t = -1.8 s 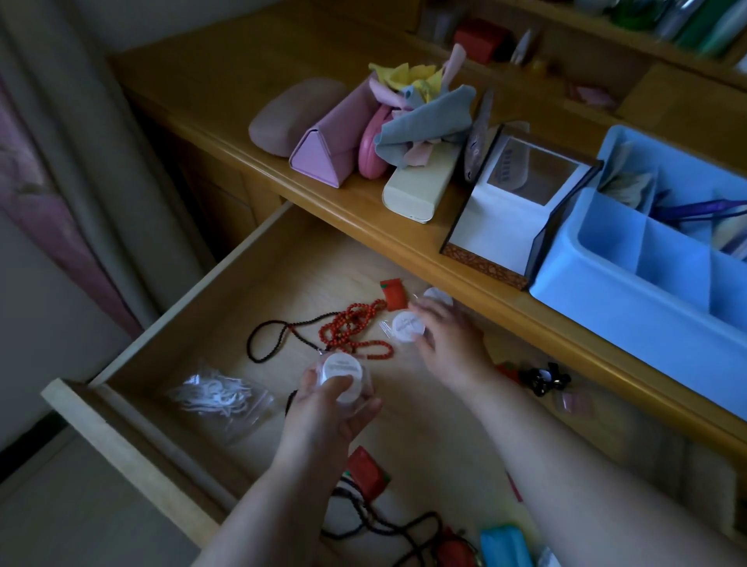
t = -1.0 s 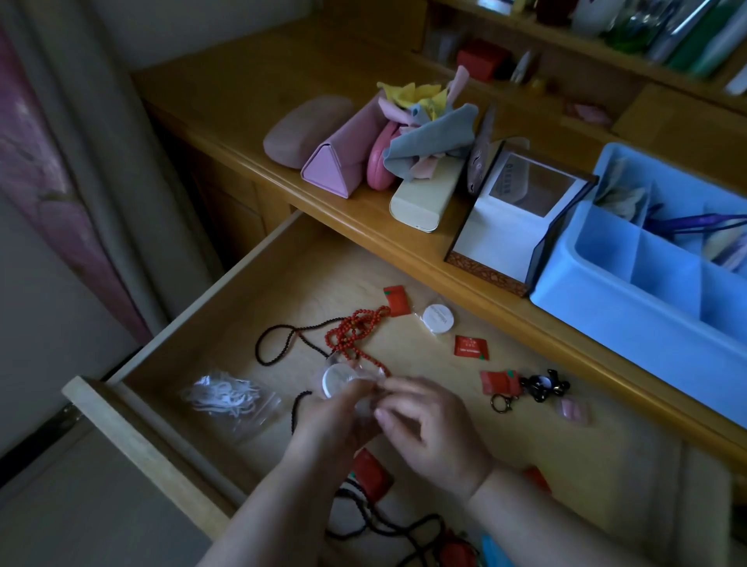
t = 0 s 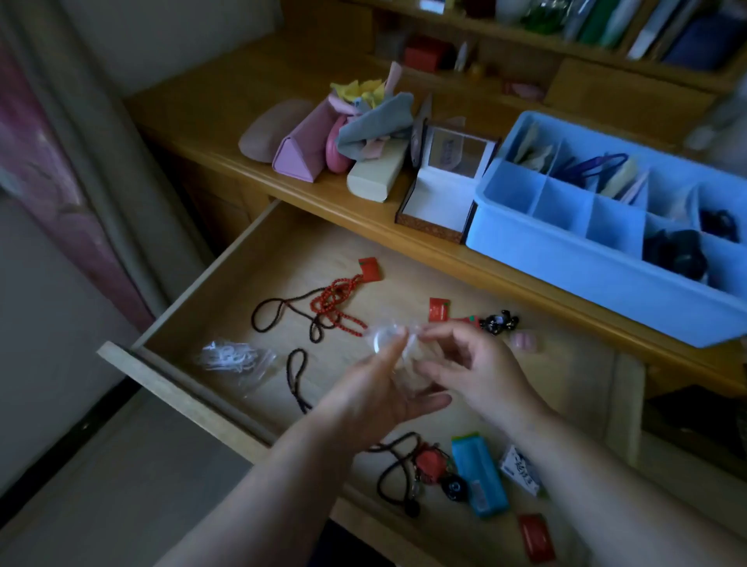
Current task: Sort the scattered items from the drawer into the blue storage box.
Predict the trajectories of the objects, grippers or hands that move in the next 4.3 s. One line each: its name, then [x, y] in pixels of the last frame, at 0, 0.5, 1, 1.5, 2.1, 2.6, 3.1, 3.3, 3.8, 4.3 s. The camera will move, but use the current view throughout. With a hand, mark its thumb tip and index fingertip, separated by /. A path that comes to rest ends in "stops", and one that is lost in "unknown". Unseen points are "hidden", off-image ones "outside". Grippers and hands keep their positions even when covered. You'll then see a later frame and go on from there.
round white wrapped puff: [418, 357] [503, 317] [607, 268] [736, 208] [663, 251] hidden hidden hidden hidden hidden
round white wrapped puff: [385, 309] [547, 293] [661, 260] outside [627, 192] [639, 195] [688, 175] [720, 198] [682, 229] [649, 257]
round white wrapped puff: [390, 343] [480, 271] [573, 235] [637, 199] [547, 164] [563, 166] [563, 159] [554, 159] [568, 160] [645, 159]
left hand: [411, 331]/[444, 349] [534, 289]/[513, 265] [639, 262]/[601, 235] [691, 205]/[689, 203] [588, 176]/[566, 160] [597, 180]/[586, 164] [600, 168]/[601, 159] [589, 168]/[591, 160] [597, 171]/[603, 162] [638, 222]/[633, 198]
right hand: [412, 368]/[414, 338] [630, 243]/[636, 230] [672, 268]/[668, 267] [692, 222]/[716, 203] [642, 239]/[661, 228] [629, 260]/[616, 269] [643, 188]/[658, 180] [691, 196]/[679, 184] [603, 270]/[590, 271] [619, 164]/[633, 145]

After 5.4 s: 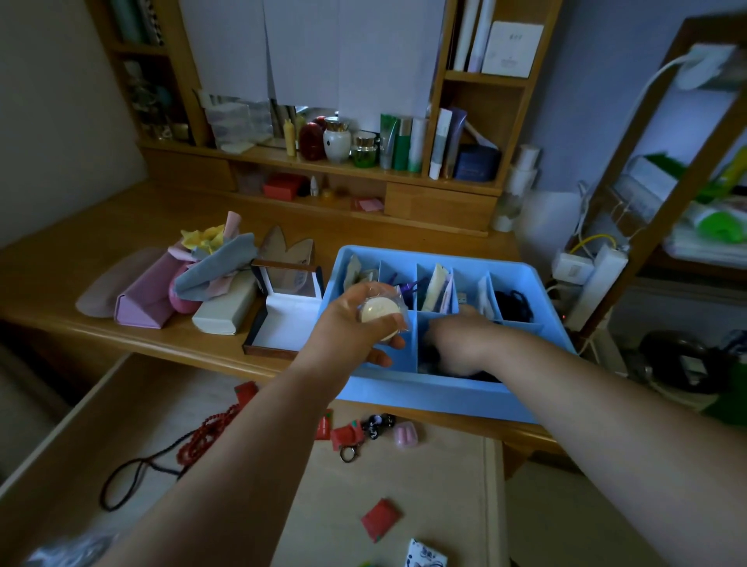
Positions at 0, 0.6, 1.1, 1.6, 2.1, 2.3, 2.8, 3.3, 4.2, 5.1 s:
round white wrapped puff: [381, 314] [382, 313] [382, 314] [406, 313] [464, 334] [450, 362] [438, 360] [437, 366] hidden hidden
round white wrapped puff: hidden hidden hidden [373, 315] [375, 313] [376, 315] [378, 316] [389, 313] [437, 359] [437, 359]
white patterned tissue pack: [426, 554] [426, 554] [426, 554] [426, 554] [426, 554] [426, 554] [426, 554] [426, 554] [426, 554] [409, 537]
left hand: [403, 315]/[399, 290] [404, 314]/[400, 292] [405, 315]/[400, 291] [400, 315]/[404, 298] [383, 312]/[398, 297] [384, 311]/[399, 296] [385, 314]/[400, 298] [393, 311]/[399, 300] [354, 298]/[367, 293] [270, 558]/[283, 542]
right hand: [438, 351]/[433, 357] [426, 349]/[419, 352] [441, 362]/[418, 349] [404, 294]/[410, 296] [458, 320]/[438, 294] [435, 355]/[422, 331] [428, 349]/[418, 322] [414, 298]/[403, 288] [433, 333]/[431, 311] [409, 536]/[386, 511]

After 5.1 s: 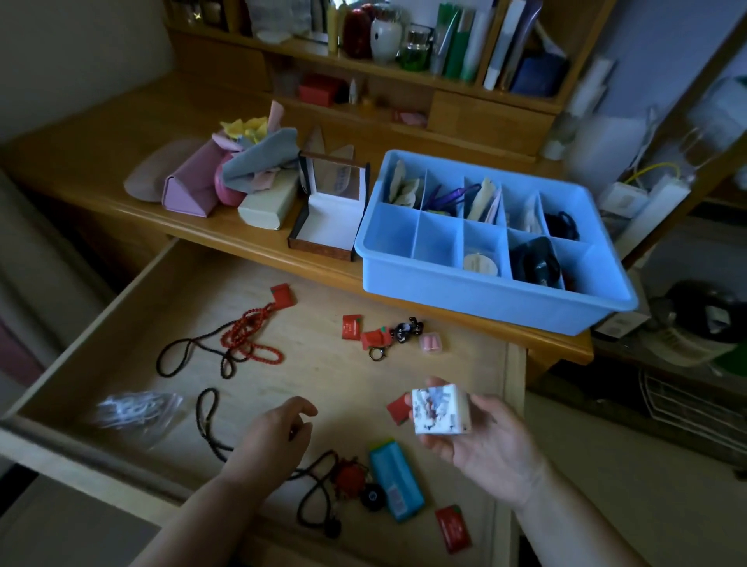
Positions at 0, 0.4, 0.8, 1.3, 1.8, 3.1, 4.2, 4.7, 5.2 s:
white patterned tissue pack: [440, 410] [514, 207] [481, 220] [480, 235] stops
small red sachet: [453, 528] [453, 528] [453, 528] [453, 528] [453, 528] [453, 528] [456, 504] [443, 491] hidden
small red sachet: [349, 478] [349, 478] [349, 478] [349, 478] [349, 478] [349, 478] [322, 433] [276, 447] [220, 357]
left hand: [310, 421]/[321, 410] [316, 429]/[323, 419] [316, 431]/[322, 416] [315, 429]/[323, 414] [354, 312]/[339, 313] [292, 389]/[312, 382] [324, 411]/[324, 429] [277, 450]/[275, 425] [227, 365]/[236, 364]
right hand: [445, 406]/[420, 389] [502, 210]/[509, 196] [477, 213]/[479, 195] [485, 231]/[487, 230] [408, 392]/[399, 385] [448, 485]/[441, 478] [424, 462]/[419, 469] [419, 453]/[406, 460] [347, 386]/[345, 392]

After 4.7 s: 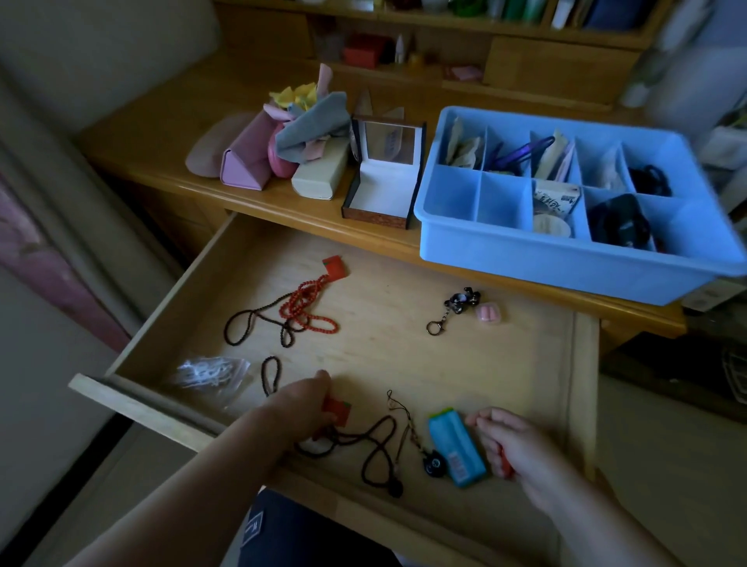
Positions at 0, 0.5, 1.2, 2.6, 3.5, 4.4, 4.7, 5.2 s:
small red sachet: [335, 268] [335, 268] [345, 281] hidden hidden hidden hidden hidden
small red sachet: [336, 412] [282, 326] hidden hidden hidden hidden hidden hidden
left hand: [337, 414]/[333, 391] [288, 333]/[297, 332] [289, 344]/[292, 337] [561, 351]/[556, 324] [514, 173]/[503, 151] [521, 189]/[528, 182] [550, 203]/[562, 199] [489, 164]/[497, 162]
right hand: [478, 423]/[466, 430] [404, 356]/[402, 362] [353, 280]/[352, 277] [535, 300]/[509, 310] [598, 167]/[607, 159] [560, 172]/[556, 176] [581, 161]/[588, 165] [557, 189]/[542, 211]

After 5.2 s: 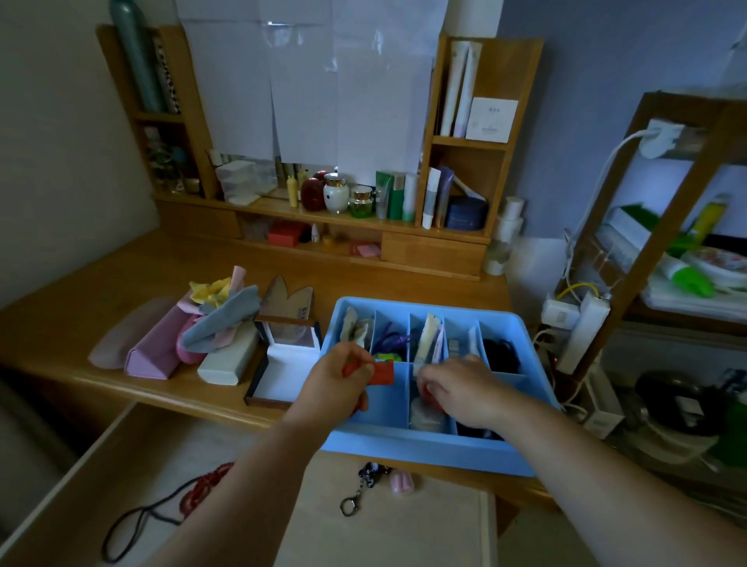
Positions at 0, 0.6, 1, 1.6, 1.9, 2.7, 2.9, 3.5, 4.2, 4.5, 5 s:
left hand: [366, 362]/[371, 362] [367, 361]/[370, 363] [368, 363]/[370, 363] [370, 363]/[371, 365] [375, 360]/[377, 358] [369, 341]/[368, 375] [375, 346]/[365, 376] [398, 378]/[383, 378] [345, 349]/[346, 353] [343, 371]/[362, 371] [399, 359]/[397, 371]
right hand: [426, 377]/[418, 395] [430, 377]/[427, 399] [439, 349]/[432, 350] [435, 380]/[428, 385] [420, 350]/[414, 353] [438, 374]/[438, 376] [436, 377]/[434, 380] [381, 357]/[381, 351] [431, 376]/[434, 380] [431, 380]/[425, 371] [399, 355]/[399, 357]

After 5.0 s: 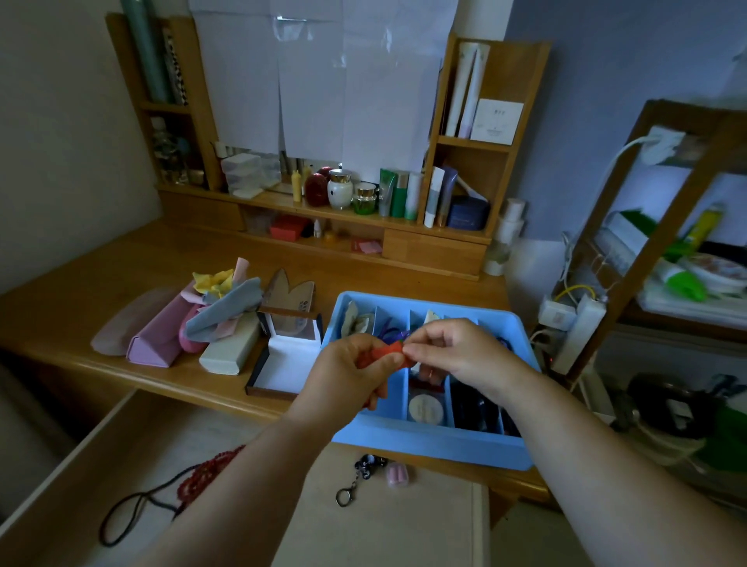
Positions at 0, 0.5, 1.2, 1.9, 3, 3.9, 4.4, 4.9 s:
left hand: [400, 352]/[398, 364] [321, 333]/[338, 346] [311, 341]/[370, 362] [369, 384]/[383, 376] [347, 366]/[359, 362] [412, 388]/[429, 386] [419, 405]/[426, 411] [421, 407]/[411, 420]
right hand: [401, 348]/[400, 350] [424, 359]/[426, 362] [339, 406]/[337, 389] [406, 350]/[402, 344] [438, 368]/[428, 364] [440, 359]/[441, 359] [425, 368]/[415, 367] [420, 375]/[416, 373]

